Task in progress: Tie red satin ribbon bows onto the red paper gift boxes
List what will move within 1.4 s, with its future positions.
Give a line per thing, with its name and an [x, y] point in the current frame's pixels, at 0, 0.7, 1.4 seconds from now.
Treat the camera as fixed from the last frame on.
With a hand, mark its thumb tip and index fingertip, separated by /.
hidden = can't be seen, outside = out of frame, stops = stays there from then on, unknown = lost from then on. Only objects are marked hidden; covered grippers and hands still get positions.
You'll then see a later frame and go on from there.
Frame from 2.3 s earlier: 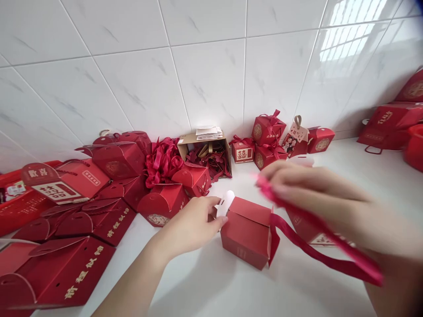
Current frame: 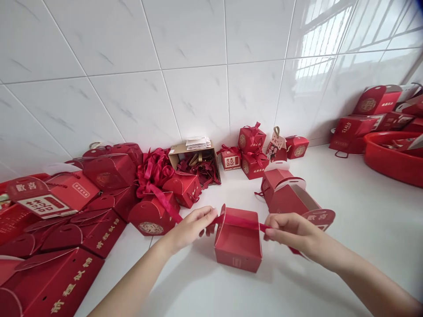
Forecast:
red satin ribbon: [228, 220] [252, 223] [243, 228]
left hand: [219, 209]/[215, 226] [170, 200]/[163, 214] [206, 157]/[198, 136]
right hand: [265, 227]/[277, 244] [354, 189]/[355, 195] [285, 156]/[286, 128]

